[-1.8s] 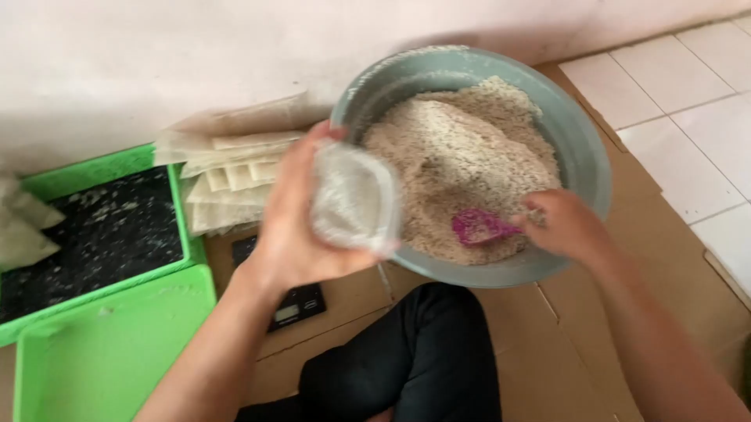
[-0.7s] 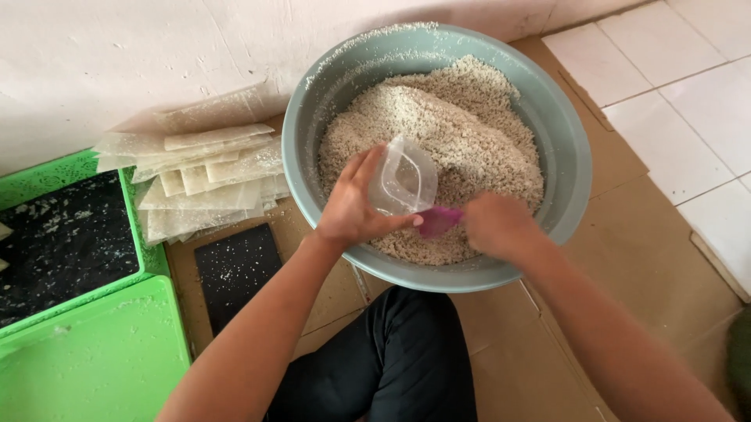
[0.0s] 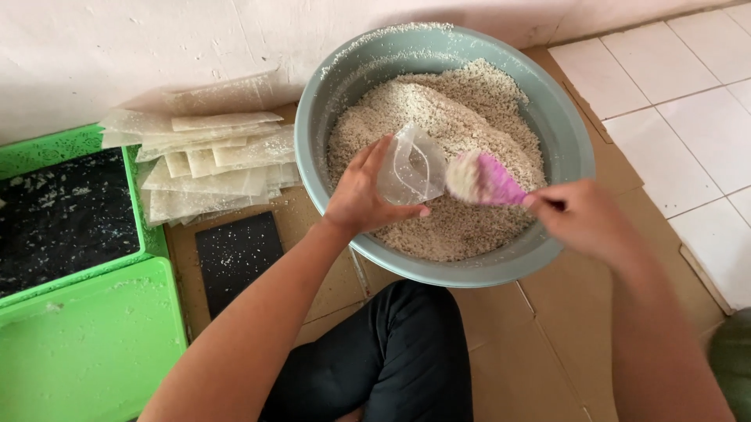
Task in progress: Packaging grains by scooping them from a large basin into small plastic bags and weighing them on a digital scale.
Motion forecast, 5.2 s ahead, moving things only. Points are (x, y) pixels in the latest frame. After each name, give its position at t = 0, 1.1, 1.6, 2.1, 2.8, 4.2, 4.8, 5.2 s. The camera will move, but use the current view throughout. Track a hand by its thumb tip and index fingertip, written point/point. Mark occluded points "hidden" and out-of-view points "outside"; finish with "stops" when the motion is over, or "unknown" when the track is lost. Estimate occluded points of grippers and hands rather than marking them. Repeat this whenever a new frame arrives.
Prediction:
clear plastic zip bag: (414, 166) (408, 165) (408, 164) (406, 165) (404, 163) (399, 169) (405, 162) (405, 166)
pink plastic scoop: (490, 182) (452, 218) (460, 233) (495, 145) (484, 167) (419, 153) (484, 219) (478, 232)
left hand: (425, 216)/(388, 135) (425, 216)/(384, 137) (427, 217)/(382, 136) (428, 213)/(370, 126) (426, 213)/(367, 123) (428, 213)/(362, 122) (428, 211)/(368, 124) (430, 210)/(371, 125)
right hand: (529, 203)/(521, 210) (484, 224)/(497, 238) (481, 232)/(512, 245) (533, 177)/(532, 186) (525, 187)/(536, 192) (463, 178)/(467, 194) (509, 231)/(519, 243) (503, 233)/(524, 245)

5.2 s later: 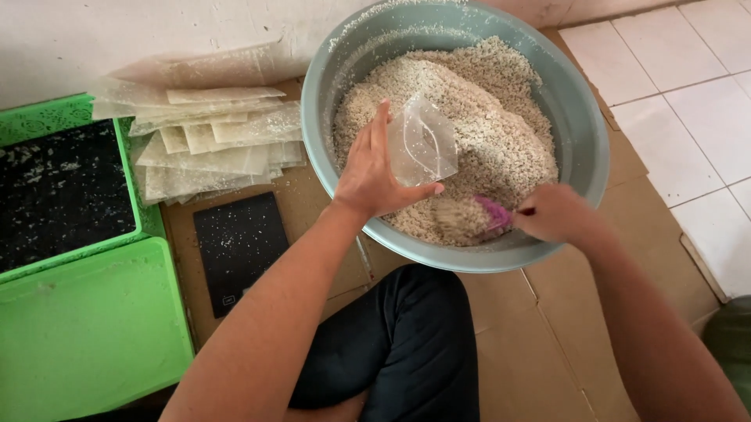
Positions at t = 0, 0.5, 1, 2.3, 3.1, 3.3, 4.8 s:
pink plastic scoop: (488, 216) (509, 125) (470, 124) (513, 137) (471, 156) (446, 191) (469, 118)
right hand: (515, 217)/(536, 229) (551, 164)/(543, 169) (516, 160)/(519, 190) (564, 175)/(560, 176) (504, 176)/(513, 181) (454, 194)/(459, 196) (519, 160)/(525, 169)

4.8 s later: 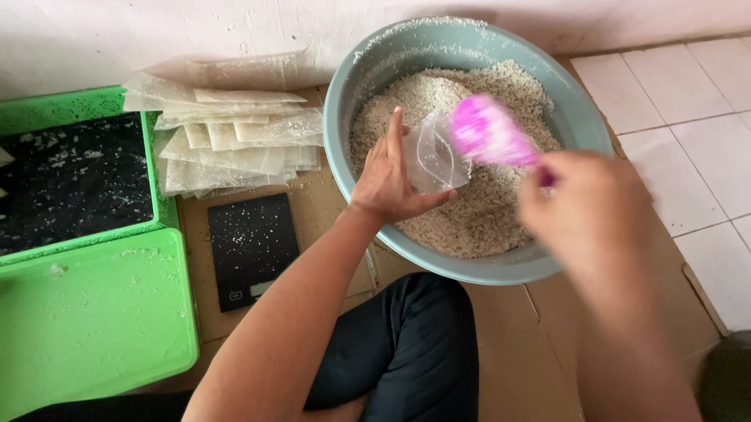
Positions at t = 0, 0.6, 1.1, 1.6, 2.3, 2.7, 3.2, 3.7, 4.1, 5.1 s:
pink plastic scoop: (490, 134) (457, 225) (518, 181) (462, 151) (471, 208) (465, 234) (527, 167) (459, 147) (510, 173) (467, 227)
left hand: (454, 200)/(396, 110) (455, 200)/(398, 109) (457, 196)/(395, 107) (457, 197)/(396, 109) (457, 204)/(404, 113) (456, 204)/(404, 114) (458, 196)/(401, 112) (454, 201)/(398, 112) (454, 201)/(401, 112) (396, 130)/(399, 125)
right hand: (536, 175)/(541, 184) (480, 229)/(498, 244) (560, 210)/(549, 217) (499, 180)/(503, 191) (504, 216)/(517, 229) (486, 233)/(511, 250) (571, 204)/(565, 202) (486, 190)/(493, 190) (543, 209)/(547, 221) (491, 151)/(492, 142)

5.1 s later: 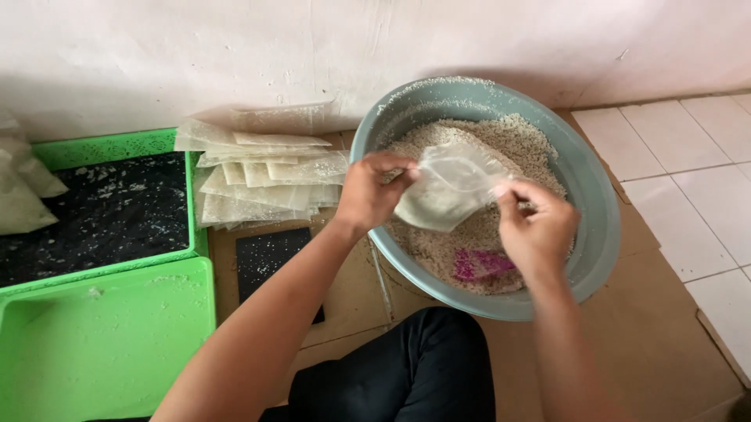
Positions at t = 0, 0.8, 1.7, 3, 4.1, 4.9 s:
clear plastic zip bag: (448, 188) (260, 256) (267, 265) (264, 266) (264, 266) (270, 265)
pink plastic scoop: (481, 264) (481, 264) (481, 264) (474, 264) (481, 250) (436, 220)
left hand: (419, 172)/(421, 168) (231, 256)/(230, 253) (232, 279)/(234, 275) (221, 344)/(193, 324) (186, 264)/(192, 238) (254, 320)/(253, 272)
right hand: (504, 193)/(505, 185) (291, 242)/(288, 244) (298, 270)/(296, 249) (505, 266)/(509, 274) (512, 261)/(503, 270) (472, 246)/(471, 253)

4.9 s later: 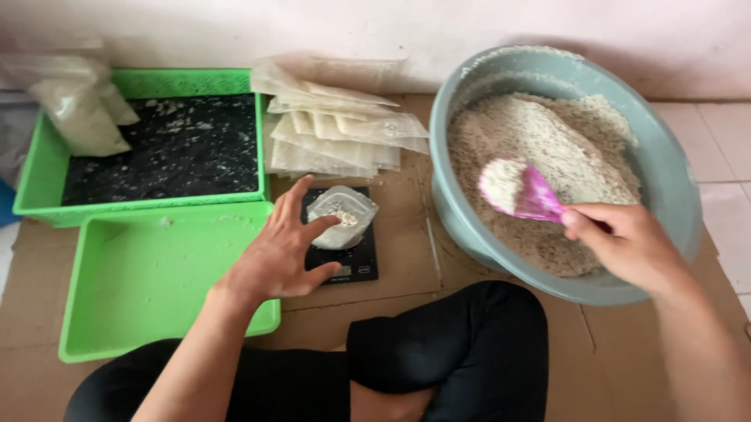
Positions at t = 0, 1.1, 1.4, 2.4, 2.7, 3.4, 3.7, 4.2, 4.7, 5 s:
pink plastic scoop: (523, 192) (355, 201) (381, 172) (543, 189) (529, 207) (570, 205) (572, 203) (456, 184) (366, 180) (363, 191)
left hand: (338, 266)/(340, 219) (333, 273)/(336, 225) (333, 271)/(339, 220) (233, 166)/(217, 167) (236, 168)/(220, 167) (244, 174)/(223, 164) (244, 173)/(229, 166) (298, 198)/(285, 187) (314, 203)/(303, 191) (318, 202)/(305, 193)
right hand: (568, 221)/(560, 229) (406, 214)/(390, 206) (425, 200)/(417, 191) (578, 221)/(569, 228) (554, 225)/(547, 230) (603, 236)/(601, 236) (607, 230)/(605, 241) (496, 220)/(493, 221) (406, 197)/(401, 192) (402, 205)/(396, 196)

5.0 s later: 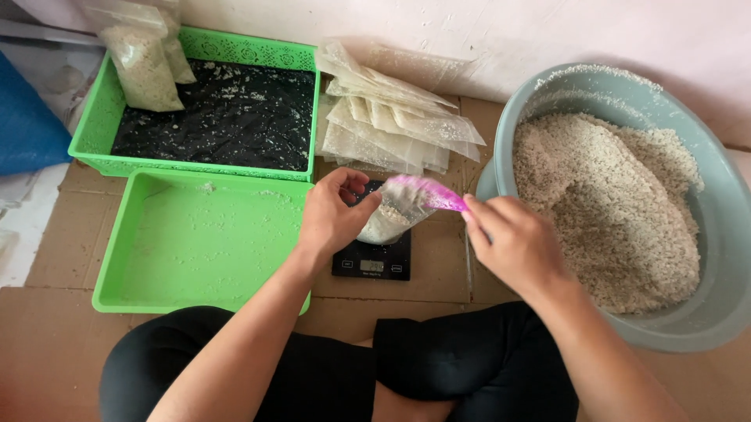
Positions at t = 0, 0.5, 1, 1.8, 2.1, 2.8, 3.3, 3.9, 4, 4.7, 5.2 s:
pink plastic scoop: (428, 193) (444, 191) (643, 195) (570, 214) (608, 215) (446, 186) (415, 200) (565, 145) (643, 160) (609, 213) (582, 223)
left hand: (379, 197)/(366, 184) (381, 195)/(369, 185) (309, 147)/(313, 158) (305, 158)/(292, 158) (298, 161)/(294, 159) (375, 195)/(354, 180) (374, 195)/(357, 184) (348, 168)/(340, 166) (332, 159)/(326, 158) (299, 159)/(305, 167) (335, 163)/(327, 160)
right hand: (467, 214)/(462, 204) (485, 220)/(483, 209) (674, 240)/(677, 233) (597, 238)/(590, 239) (640, 249)/(631, 258) (489, 217)/(485, 214) (467, 229)/(457, 214) (585, 207)/(579, 204) (654, 215)/(652, 211) (641, 245)/(630, 266) (609, 247)/(602, 251)

